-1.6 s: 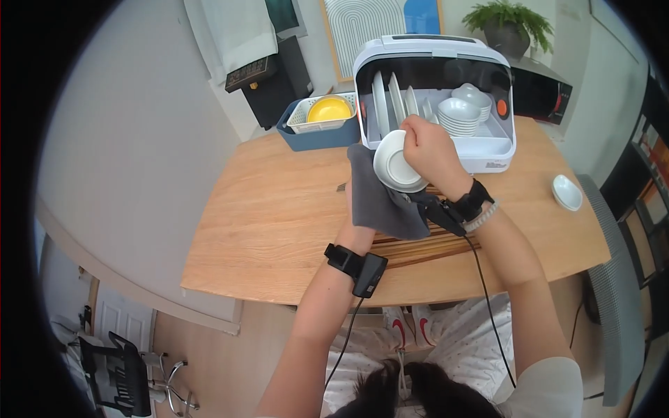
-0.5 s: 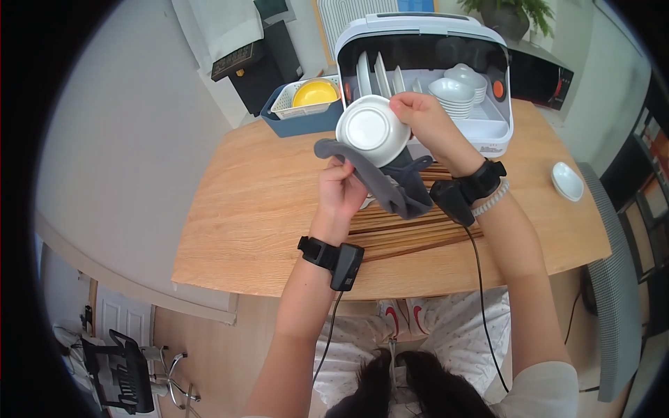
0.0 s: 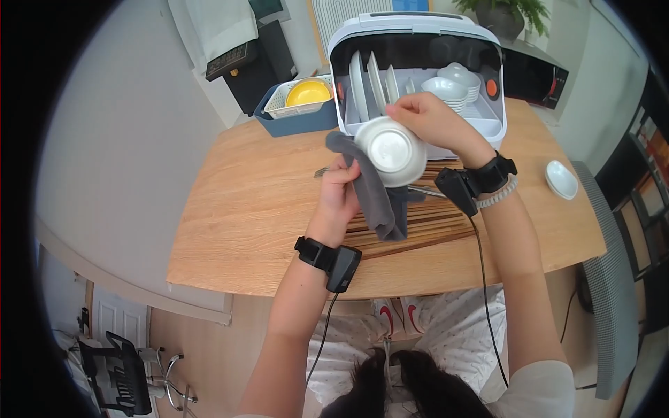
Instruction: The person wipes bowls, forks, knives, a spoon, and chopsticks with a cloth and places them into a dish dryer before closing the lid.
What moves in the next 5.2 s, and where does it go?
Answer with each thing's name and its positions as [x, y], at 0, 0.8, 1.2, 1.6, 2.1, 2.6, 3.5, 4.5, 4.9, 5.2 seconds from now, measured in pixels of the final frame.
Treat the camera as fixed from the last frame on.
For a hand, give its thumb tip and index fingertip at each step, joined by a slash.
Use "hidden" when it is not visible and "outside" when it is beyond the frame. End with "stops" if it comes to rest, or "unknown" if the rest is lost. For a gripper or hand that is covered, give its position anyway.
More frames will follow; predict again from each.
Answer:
gray cloth: [374, 195] [367, 188] [367, 187] [370, 196] [379, 199] [371, 174] [367, 172] [362, 166] [369, 160] [360, 181]
small white bowl: [391, 152] [375, 143] [376, 143] [389, 152] [400, 157] [444, 65] [444, 86] stops
small white bowl: [561, 179] [561, 179] [561, 179] [561, 179] [561, 179] [561, 179] hidden [559, 180] [448, 116] [372, 140]
left hand: [355, 165]/[366, 151] [339, 154]/[346, 142] [339, 156]/[348, 145] [350, 161]/[359, 151] [360, 167]/[370, 153] [347, 152]/[357, 146] [341, 151]/[351, 143] [333, 147]/[342, 138] [331, 148]/[346, 137] [334, 144]/[352, 137]
right hand: [391, 114]/[393, 127] [375, 116]/[373, 117] [385, 114]/[371, 115] [388, 115]/[380, 112] [408, 130]/[391, 125] [459, 72]/[454, 63] [540, 108]/[540, 105] [566, 163]/[570, 165] [484, 91]/[472, 96] [379, 109]/[377, 114]

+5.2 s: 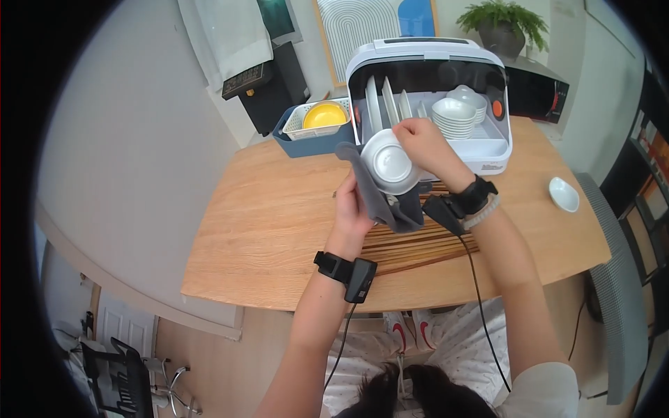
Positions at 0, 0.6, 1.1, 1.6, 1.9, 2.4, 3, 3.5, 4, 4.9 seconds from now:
gray cloth: [378, 200] [384, 201] [395, 221] [388, 208] [394, 210] [399, 212] [390, 201] [388, 210] [387, 214] [379, 194]
small white bowl: [392, 162] [384, 151] [423, 183] [396, 158] [408, 171] [413, 168] [378, 148] [395, 162] [405, 171] [451, 105]
left hand: [355, 165]/[371, 159] [352, 176]/[360, 165] [381, 181]/[391, 174] [359, 172]/[370, 162] [366, 174]/[378, 165] [372, 177]/[379, 165] [352, 172]/[360, 162] [359, 174]/[373, 163] [364, 175]/[375, 166] [351, 169]/[364, 165]
right hand: [396, 132]/[394, 138] [395, 130]/[399, 140] [408, 146]/[398, 153] [399, 135]/[390, 137] [405, 151]/[393, 143] [410, 140]/[389, 125] [391, 139]/[383, 122] [401, 146]/[396, 149] [408, 143]/[403, 153] [467, 118]/[458, 113]

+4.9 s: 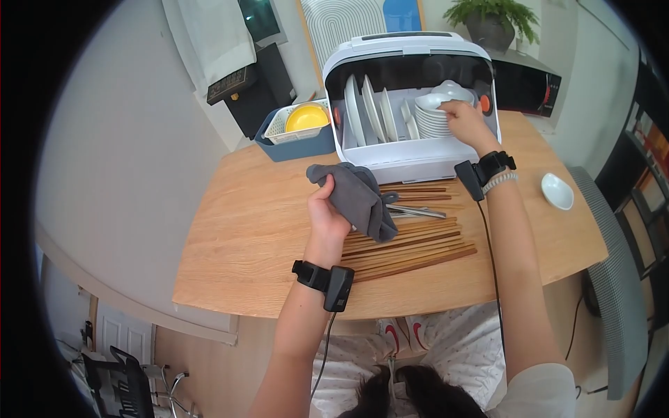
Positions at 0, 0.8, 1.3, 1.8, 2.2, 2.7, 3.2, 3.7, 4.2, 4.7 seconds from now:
gray cloth: [359, 199] [359, 195] [356, 195] [355, 212] [367, 219] [356, 211] [351, 206] [359, 210] [368, 220] [359, 218]
small white bowl: [557, 191] [550, 189] [528, 177] [342, 168] [390, 192] [354, 166] [344, 163] [375, 178] [392, 197] [372, 172]
left hand: [328, 174]/[342, 169] [324, 174]/[339, 165] [324, 175]/[338, 165] [318, 174]/[334, 163] [351, 179]/[362, 177] [323, 176]/[335, 167] [317, 179]/[325, 166] [336, 176]/[346, 170] [348, 181]/[360, 176] [331, 178]/[343, 170]
right hand: [451, 115]/[441, 110] [547, 184]/[552, 178] [536, 185]/[538, 177] [366, 151]/[361, 154] [380, 161]/[375, 165] [366, 145]/[355, 140] [355, 148]/[349, 142] [368, 160]/[366, 154] [375, 162]/[367, 162] [376, 144]/[370, 148]

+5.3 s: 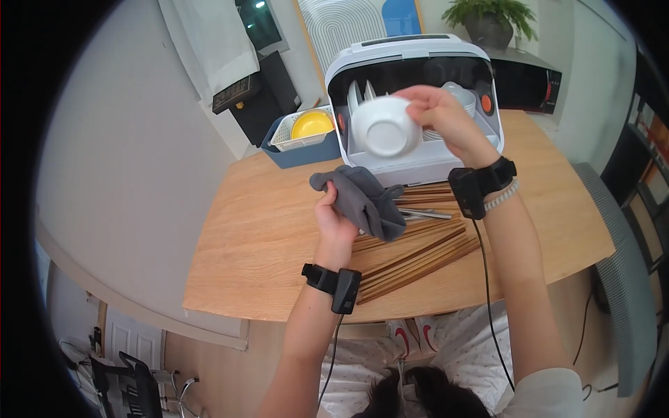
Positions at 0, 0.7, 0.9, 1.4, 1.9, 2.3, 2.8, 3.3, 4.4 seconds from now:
gray cloth: [365, 201] [364, 201] [361, 200] [351, 196] [332, 191] [341, 193] [366, 196] [428, 155] [441, 151]
small white bowl: [387, 127] [437, 101] stops
table knife with patterned handle: hidden hidden hidden hidden hidden hidden hidden [383, 220] [405, 212]
bunch of metal forks and spoon: [416, 214] [416, 214] [416, 214] [416, 214] [416, 214] [416, 214] [416, 214] [416, 214] [399, 214]
left hand: [328, 181]/[342, 172] [329, 182]/[342, 175] [327, 182]/[342, 174] [315, 184]/[327, 172] [294, 186]/[303, 171] [304, 185]/[313, 172] [327, 176]/[343, 165] [352, 179]/[356, 176] [379, 224]/[377, 211]
right hand: [409, 108]/[396, 100] [446, 117]/[435, 111] [442, 118]/[434, 109] [423, 108]/[446, 79] [407, 214]/[407, 204] [418, 216]/[413, 209] [399, 202]/[388, 188] [441, 150]/[439, 141] [460, 136]/[458, 133]

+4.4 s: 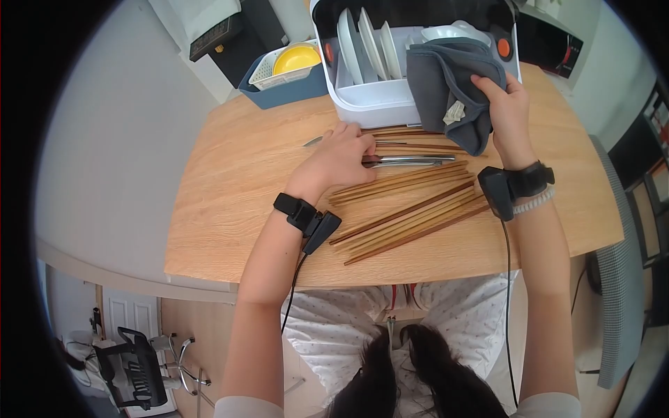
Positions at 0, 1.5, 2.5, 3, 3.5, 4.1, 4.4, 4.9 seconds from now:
gray cloth: [452, 90] [448, 84] [375, 153] [384, 142] [389, 136] [414, 110] [405, 105] [381, 154]
table knife with patterned handle: [402, 159] [353, 101] [302, 97] [311, 99] [289, 97] [250, 104] [292, 98] [324, 94]
bunch of metal forks and spoon: [395, 162] [354, 115] [320, 85] [324, 86] [293, 93] [249, 101] [291, 101] [330, 86]
left hand: [370, 171]/[368, 155] [361, 132]/[361, 125] [332, 103]/[355, 114] [347, 101]/[364, 113] [285, 83]/[318, 99] [237, 90]/[262, 98] [269, 84]/[298, 91] [341, 93]/[361, 114]
right hand: [477, 75]/[474, 71] [457, 80]/[459, 69] [369, 161]/[363, 124] [383, 148]/[379, 128] [391, 139]/[388, 114] [423, 107]/[421, 92] [417, 105]/[415, 87] [378, 159]/[380, 119]

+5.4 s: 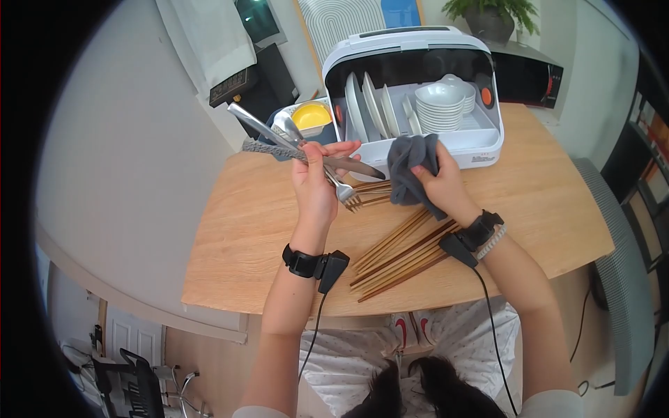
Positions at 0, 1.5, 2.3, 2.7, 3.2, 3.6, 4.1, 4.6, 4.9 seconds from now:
gray cloth: [414, 170] [439, 156] [421, 178] [419, 178] [414, 174] [392, 173] [360, 64] [428, 60] [416, 70]
table knife with patterned handle: [314, 159] [434, 107] [391, 145] [375, 163] [369, 164] [352, 149] [337, 39] [442, 39] [419, 44]
bunch of metal forks and spoon: [304, 156] [400, 218] [378, 209] [366, 195] stops
left hand: [308, 143]/[327, 153] [399, 224]/[392, 213] [392, 222]/[384, 199] [338, 155]/[344, 170] [344, 159]/[347, 178] [359, 153]/[361, 158] [330, 61]/[322, 60] [383, 92]/[365, 70] [373, 97]/[354, 64]
right hand: [413, 166]/[417, 149] [450, 141]/[446, 131] [424, 163]/[424, 150] [420, 169]/[418, 149] [422, 173]/[412, 149] [402, 177]/[387, 146] [339, 81]/[354, 43] [452, 50]/[453, 37] [436, 57]/[434, 44]

